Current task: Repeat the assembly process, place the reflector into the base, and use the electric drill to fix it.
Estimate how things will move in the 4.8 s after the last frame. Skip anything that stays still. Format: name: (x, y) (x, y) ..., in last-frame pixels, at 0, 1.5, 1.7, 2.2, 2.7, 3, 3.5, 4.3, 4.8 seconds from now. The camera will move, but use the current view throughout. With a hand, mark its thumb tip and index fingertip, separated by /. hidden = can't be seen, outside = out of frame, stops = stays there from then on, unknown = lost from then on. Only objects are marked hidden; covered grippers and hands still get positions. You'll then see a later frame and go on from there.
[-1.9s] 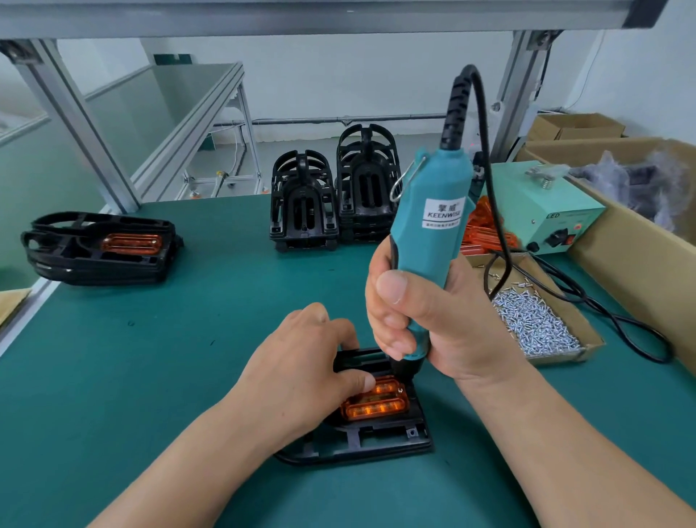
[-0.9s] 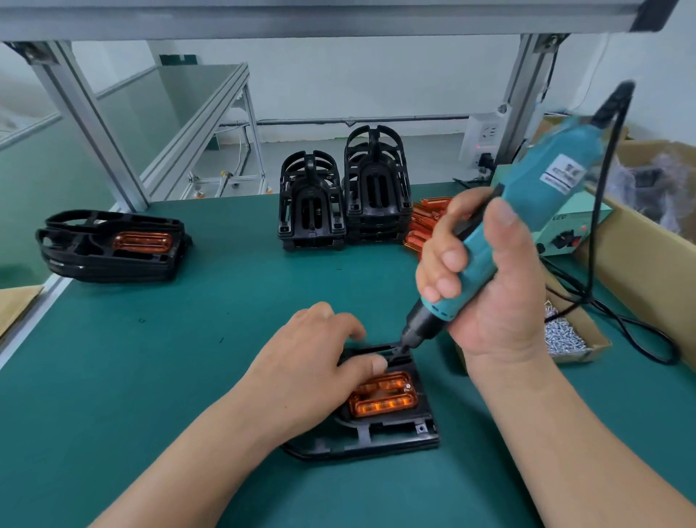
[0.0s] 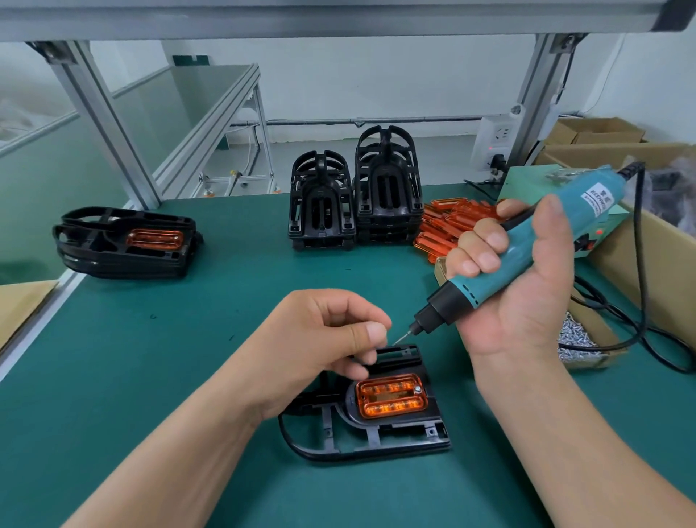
teal electric screwdriver: (522, 245) (533, 246) (533, 247) (532, 244) (517, 245) (504, 249) (460, 258) (381, 255) (381, 260)
small silver screw: (358, 360) (394, 336) (395, 335) (396, 336) (395, 333) (383, 348) (367, 390) (363, 394) (363, 395)
left hand: (381, 333)/(384, 332) (399, 346)/(399, 332) (397, 345)/(398, 333) (396, 346)/(395, 332) (390, 340)/(393, 323) (383, 324)/(389, 306) (356, 369)/(360, 356) (350, 371)/(321, 362) (348, 367)/(325, 361)
right hand: (535, 200)/(502, 216) (546, 199)/(515, 216) (546, 200)/(515, 216) (545, 199)/(513, 217) (541, 205)/(496, 220) (526, 204)/(481, 223) (445, 230)/(413, 245) (330, 276)/(338, 295) (326, 289)/(331, 295)

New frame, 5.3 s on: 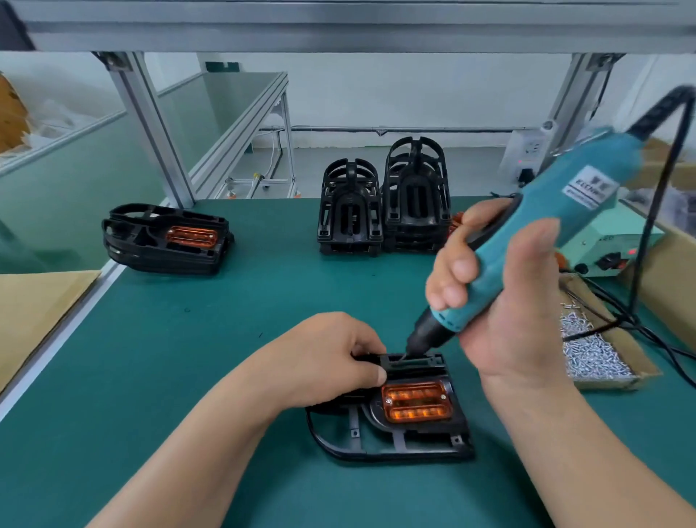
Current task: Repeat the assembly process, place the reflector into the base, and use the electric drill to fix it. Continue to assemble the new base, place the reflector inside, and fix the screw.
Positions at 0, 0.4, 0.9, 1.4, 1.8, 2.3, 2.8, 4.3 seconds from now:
teal electric screwdriver: (520, 242) (570, 249) (551, 250) hidden hidden hidden (547, 252) (543, 254)
black plastic base with orange reflector: (389, 410) (391, 412) (335, 354) hidden hidden hidden (180, 233) (197, 254)
left hand: (384, 372)/(387, 369) (423, 464)/(424, 353) (347, 385)/(355, 317) unknown
right hand: (528, 221)/(459, 222) (613, 214)/(552, 220) (594, 207)/(532, 221) unknown

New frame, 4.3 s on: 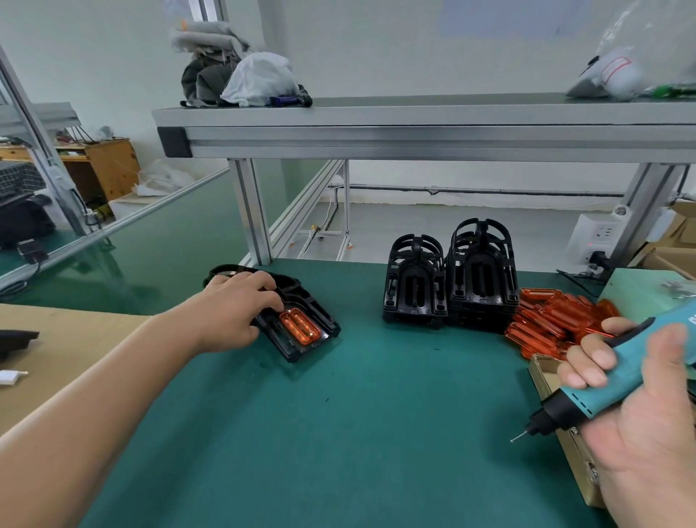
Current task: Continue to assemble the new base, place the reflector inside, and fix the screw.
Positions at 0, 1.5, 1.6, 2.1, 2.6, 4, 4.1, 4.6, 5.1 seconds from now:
teal electric screwdriver: (631, 361) (632, 361) (635, 361) (645, 358) (648, 357) outside outside outside outside
black plastic base with orange reflector: (277, 314) (240, 358) stops
black plastic base: (415, 277) (415, 277) (415, 277) (415, 277) (419, 277) (443, 465) (450, 474) (457, 491) (457, 491)
left hand: (256, 327)/(286, 307) (228, 386)/(240, 354) (236, 389)/(240, 350) (373, 302)/(373, 302) (398, 280)/(387, 280) (472, 495)/(455, 452) (484, 504)/(463, 452) (558, 358)/(554, 365) (589, 339)/(572, 348)
right hand: (680, 324)/(607, 324) outside/(694, 381) (654, 296)/(599, 297) (692, 324)/(616, 324) (688, 323)/(623, 324) outside/(680, 326) outside/(693, 327) outside outside

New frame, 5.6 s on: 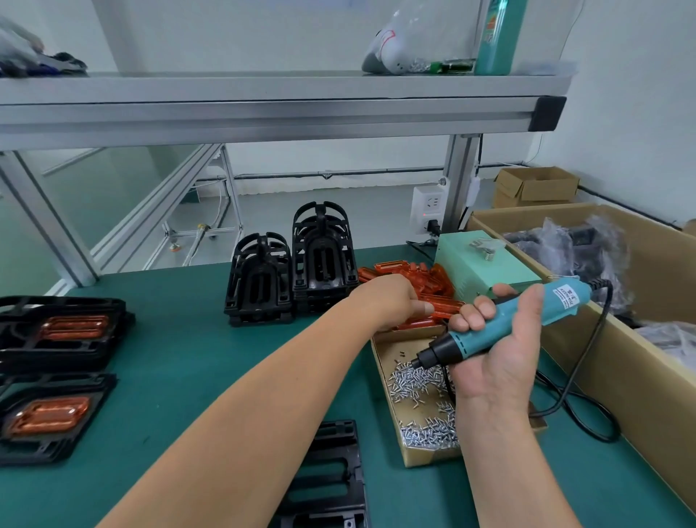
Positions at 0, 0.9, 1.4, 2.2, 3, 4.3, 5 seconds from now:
teal electric screwdriver: (507, 319) (503, 318) (487, 313) (479, 315) stops
orange reflector: (422, 312) (378, 327) (312, 427) (306, 472) (304, 485) (320, 513) (302, 520)
left hand: (430, 306)/(403, 314) (369, 322)/(365, 334) (293, 435)/(289, 435) (299, 504)/(307, 442) (308, 521)/(308, 466) (293, 510)/(290, 512) outside/(318, 497)
right hand: (533, 284)/(496, 287) (529, 283)/(495, 290) (511, 279)/(477, 290) (500, 280)/(463, 290) stops

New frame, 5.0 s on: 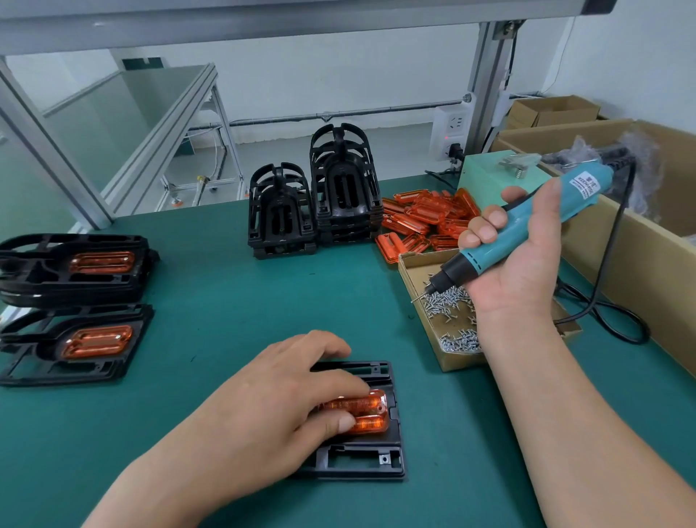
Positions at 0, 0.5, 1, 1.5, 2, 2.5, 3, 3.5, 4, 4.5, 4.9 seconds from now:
teal electric screwdriver: (522, 223) (520, 222) (530, 218) (579, 215) (599, 222) (612, 223) (619, 224) (608, 222) (519, 219) (481, 234) (473, 236)
black plastic base: (324, 425) (324, 425) (324, 425) (360, 441) (352, 438) stops
orange reflector: (355, 413) (357, 420) (360, 421) (385, 424) stops
left hand: (352, 417)/(367, 393) (376, 427)/(393, 405) (373, 419)/(374, 407) (403, 419)/(395, 402) (406, 374)/(399, 371) (469, 340)/(460, 328) (477, 336)/(470, 335) (390, 281)/(400, 287) (340, 309)/(346, 309) (352, 336)/(353, 322) (356, 337)/(357, 323)
right hand: (544, 187)/(502, 199) (543, 187)/(502, 198) (553, 180)/(513, 194) (602, 175)/(561, 192) (629, 183)/(585, 198) (645, 188)/(601, 199) (649, 187)/(606, 198) (637, 183)/(594, 196) (535, 173)/(503, 193) (487, 191)/(463, 206) (479, 191)/(455, 209)

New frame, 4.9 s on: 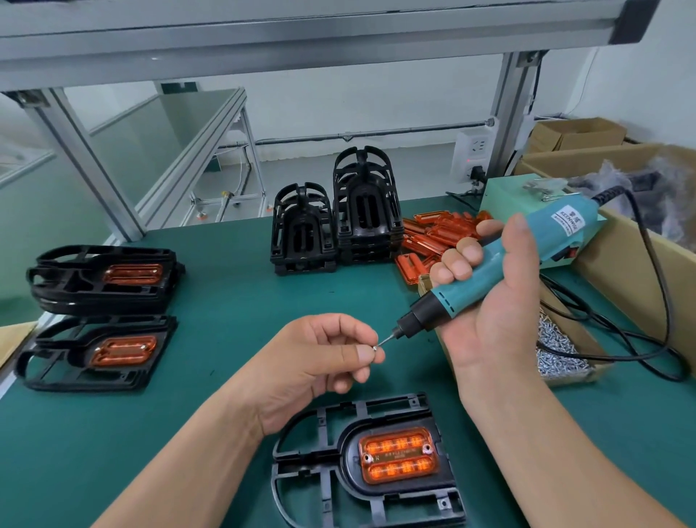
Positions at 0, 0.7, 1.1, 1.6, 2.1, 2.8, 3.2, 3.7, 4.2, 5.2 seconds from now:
teal electric screwdriver: (498, 261) (476, 264) (496, 259) (490, 262) (492, 261) (492, 260) (483, 265) (481, 268) (479, 269) (475, 274)
left hand: (375, 359)/(376, 345) (381, 366)/(373, 354) (372, 360)/(373, 354) (370, 352)/(379, 344) (369, 358)/(375, 352) (369, 347)/(378, 361) (371, 349)/(374, 356) (372, 353)/(380, 366) stops
right hand: (505, 217)/(479, 234) (488, 220)/(456, 242) (512, 218)/(476, 235) (501, 220)/(467, 237) (503, 219)/(472, 237) (500, 220)/(468, 236) (493, 224)/(463, 243) (480, 228)/(459, 245) (468, 234)/(455, 248) (463, 239)/(453, 251)

